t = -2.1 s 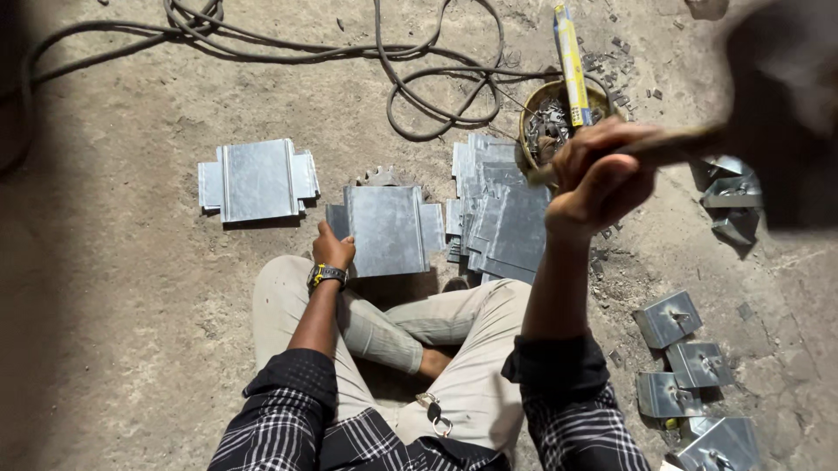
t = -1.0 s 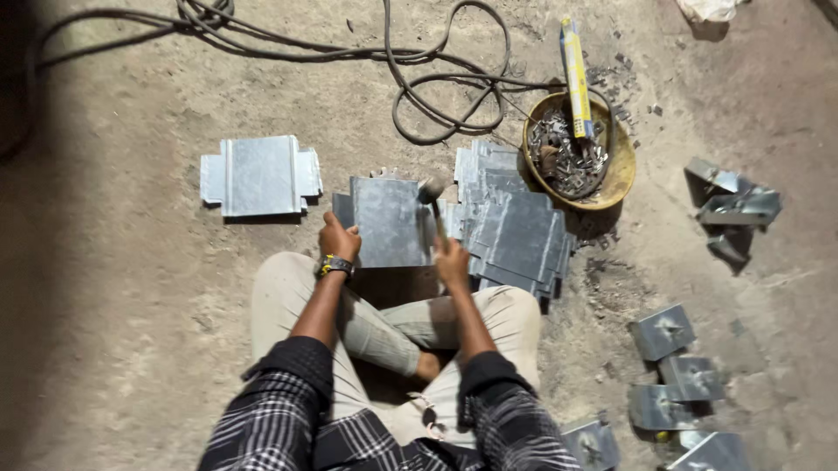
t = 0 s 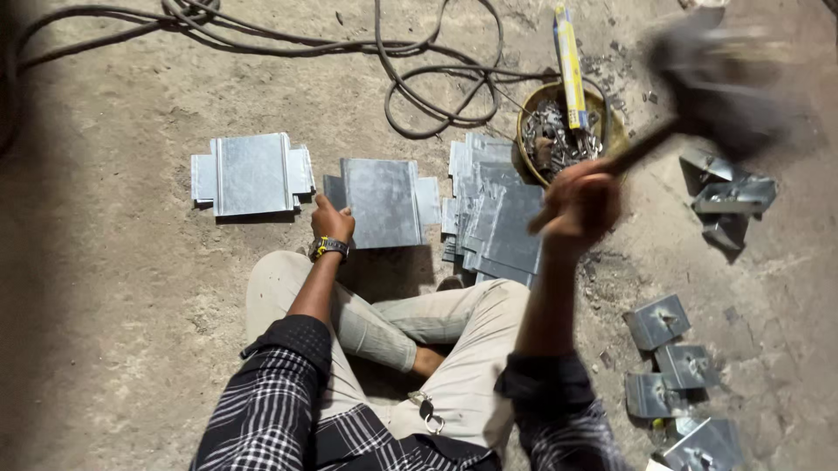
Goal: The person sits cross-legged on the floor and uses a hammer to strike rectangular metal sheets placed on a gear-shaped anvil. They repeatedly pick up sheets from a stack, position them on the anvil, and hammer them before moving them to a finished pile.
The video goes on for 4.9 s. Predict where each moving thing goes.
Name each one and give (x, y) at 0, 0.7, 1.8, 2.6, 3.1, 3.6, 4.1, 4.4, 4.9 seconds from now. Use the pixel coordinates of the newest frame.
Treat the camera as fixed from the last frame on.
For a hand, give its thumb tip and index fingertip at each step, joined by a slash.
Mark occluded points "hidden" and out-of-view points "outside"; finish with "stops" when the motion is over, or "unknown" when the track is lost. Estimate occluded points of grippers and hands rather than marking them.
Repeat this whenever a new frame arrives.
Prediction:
hammer with wooden handle: (681, 120) (589, 123) (427, 217) (423, 202) (598, 234) (622, 170) (473, 182) (506, 196) (501, 172)
galvanized metal sheet with side tabs: (381, 203) (379, 191) (381, 185) (371, 174) (381, 172) (378, 168) (377, 164) (379, 172) (384, 176)
left hand: (346, 211)/(325, 205) (345, 204)/(325, 198) (347, 190)/(326, 183) (339, 183)/(321, 175) (345, 179)/(326, 173) stops
right hand: (580, 188)/(574, 197) (550, 192)/(528, 208) (446, 221)/(446, 216) (430, 242)/(433, 242) (530, 221)/(515, 212) (554, 214)/(541, 221) (473, 230)/(466, 241) (488, 226)/(473, 235) (486, 221)/(472, 228)

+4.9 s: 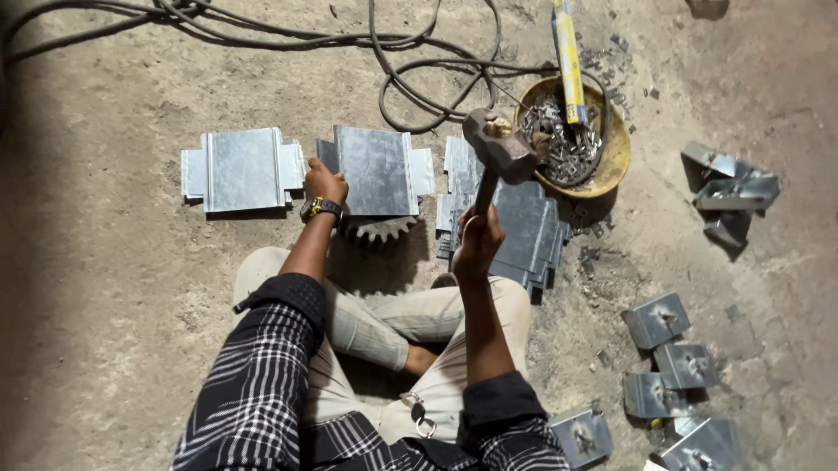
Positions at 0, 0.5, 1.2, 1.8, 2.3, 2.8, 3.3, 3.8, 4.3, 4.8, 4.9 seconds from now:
hammer with wooden handle: (492, 170) (477, 168) (484, 181) (491, 175) (484, 160) (461, 154) (462, 152) (445, 163) (456, 167) (435, 172) (452, 168)
galvanized metal sheet with side tabs: (376, 171) (375, 178) (377, 192) (377, 197) (377, 199) (376, 208) (375, 214) (373, 215) (370, 217) (353, 197) (354, 195)
left hand: (338, 177)/(315, 168) (339, 184)/(317, 175) (340, 200)/(319, 191) (341, 203)/(319, 193) (339, 206)/(319, 196) (339, 214)/(319, 205) (337, 218)/(316, 209) (335, 222)/(316, 212) (331, 219)/(309, 210) (316, 200)/(296, 191) (315, 196)/(296, 188)
right hand: (477, 219)/(463, 226) (472, 218)/(460, 224) (457, 210)/(458, 219) (474, 210)/(463, 221) (474, 207)/(463, 217) (461, 203)/(452, 216) (465, 201)/(457, 213) (453, 212)/(445, 222) stops

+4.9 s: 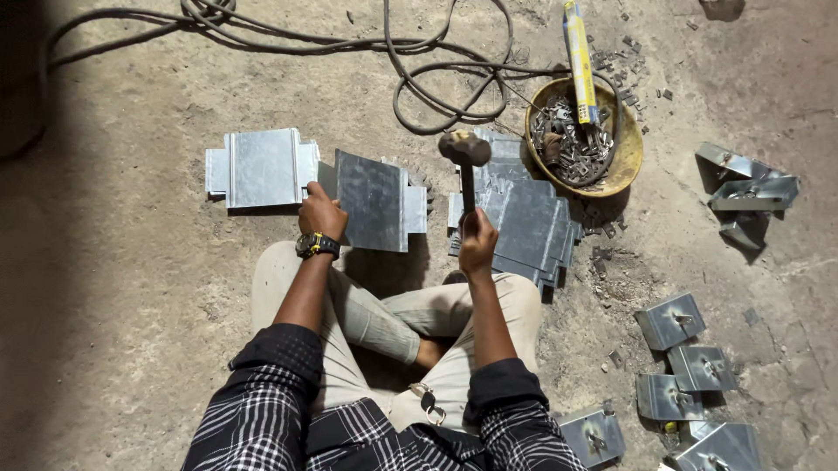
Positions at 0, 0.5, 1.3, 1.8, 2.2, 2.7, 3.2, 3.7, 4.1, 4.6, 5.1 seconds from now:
hammer with wooden handle: (466, 171) (477, 173) (461, 179) (466, 187) (461, 189) (446, 201) (488, 205) (489, 208) (462, 207) (436, 210) (500, 158)
galvanized metal sheet with side tabs: (372, 200) (371, 200) (373, 201) (368, 183) (368, 177) (367, 172) (398, 166) (386, 188) (384, 188) (386, 220) (383, 221)
left hand: (334, 201)/(316, 194) (334, 200)/(317, 191) (335, 202)/(317, 192) (334, 187)/(317, 176) (336, 177)/(316, 166) (336, 177)/(316, 167) (365, 197)/(366, 195) (323, 202)/(337, 183) (363, 196)/(348, 199) (358, 216)/(344, 214) (359, 217)/(341, 223)
right hand: (468, 215)/(459, 228) (468, 221)/(462, 227) (464, 226)/(458, 228) (465, 227)/(461, 237) (458, 227)/(455, 236) (452, 237)/(451, 244) (487, 235)/(482, 246) (490, 236)/(482, 251) (468, 236)/(462, 250) (439, 243)/(440, 249) (482, 205)/(472, 210)

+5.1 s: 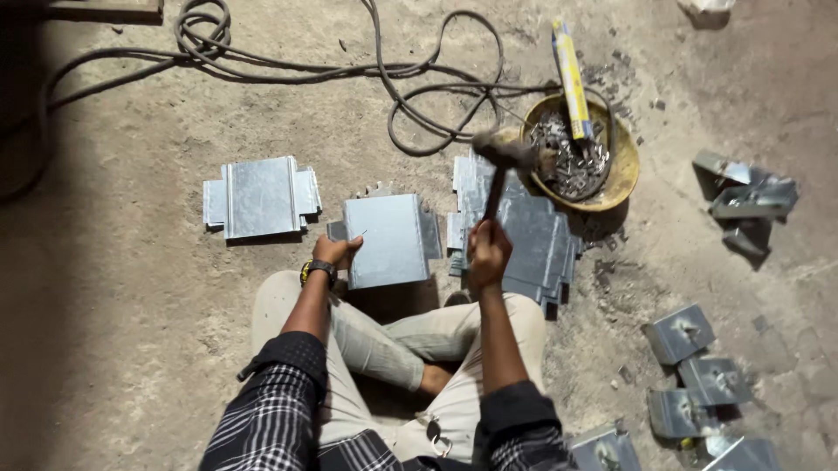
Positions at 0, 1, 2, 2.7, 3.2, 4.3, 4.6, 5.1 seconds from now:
hammer with wooden handle: (499, 175) (431, 214) (520, 217) (496, 213) (477, 232) (465, 228) (452, 225) (441, 239)
galvanized metal sheet with side tabs: (385, 241) (384, 220) (383, 216) (384, 216) (383, 214) (386, 215) stops
left hand: (360, 239)/(342, 245) (362, 224)/(341, 234) (358, 216)/(330, 223) (359, 215)/(330, 221) (360, 214)/(329, 220) (361, 216)/(330, 222) (361, 217)/(330, 220) (360, 219)/(336, 224)
right hand: (483, 223)/(473, 228) (443, 240)/(447, 247) (497, 256)/(481, 260) (484, 242)/(495, 218) (467, 261)/(476, 235) (459, 256)/(468, 235) (454, 254)/(456, 235) (442, 266)/(444, 243)

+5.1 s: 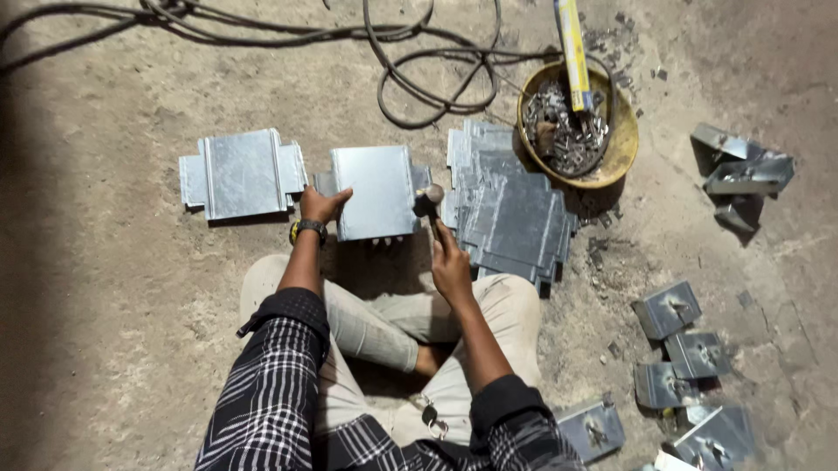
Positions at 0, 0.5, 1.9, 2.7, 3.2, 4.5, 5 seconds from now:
hammer with wooden handle: (433, 216) (425, 219) (471, 186) (554, 155) (478, 148) (494, 166) (473, 176)
galvanized metal sheet with side tabs: (375, 192) (373, 196) (373, 209) (377, 222) (376, 224) (378, 215) (375, 206)
left hand: (348, 189)/(322, 193) (348, 196)/(331, 192) (348, 212)/(330, 214) (351, 221)/(336, 221) (350, 222)/(333, 226) (351, 212)/(332, 213) (346, 203)/(325, 208)
right hand: (434, 243)/(436, 219) (428, 244)/(429, 220) (467, 228)/(476, 205) (516, 197)/(548, 181) (474, 193)/(479, 172) (478, 214)/(498, 188) (468, 219)/(472, 199)

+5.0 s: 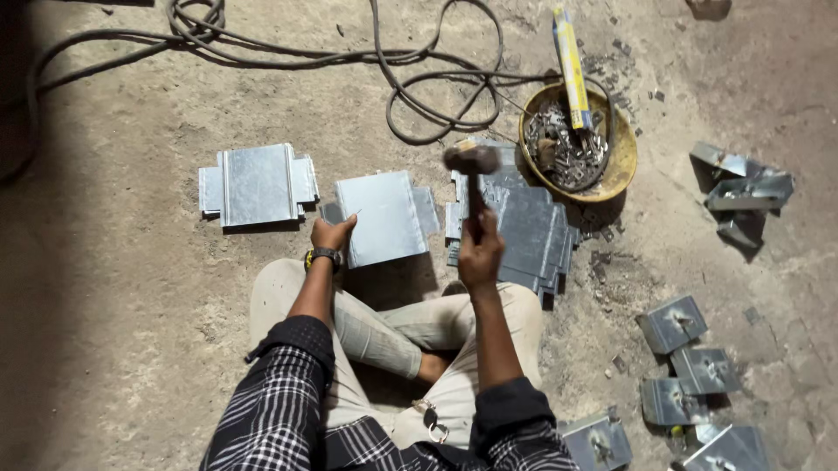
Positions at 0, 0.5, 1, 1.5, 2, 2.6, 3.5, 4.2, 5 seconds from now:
hammer with wooden handle: (473, 183) (438, 195) (427, 207) (444, 210) (438, 213) (444, 216) (429, 209) (464, 179) (443, 196)
right hand: (470, 224)/(473, 205) (439, 226)/(441, 204) (431, 232)/(431, 207) (442, 225)/(447, 204) (445, 242)/(443, 215) (449, 247)/(453, 225) (436, 236)/(435, 210) (458, 227)/(463, 208) (450, 233)/(451, 214)

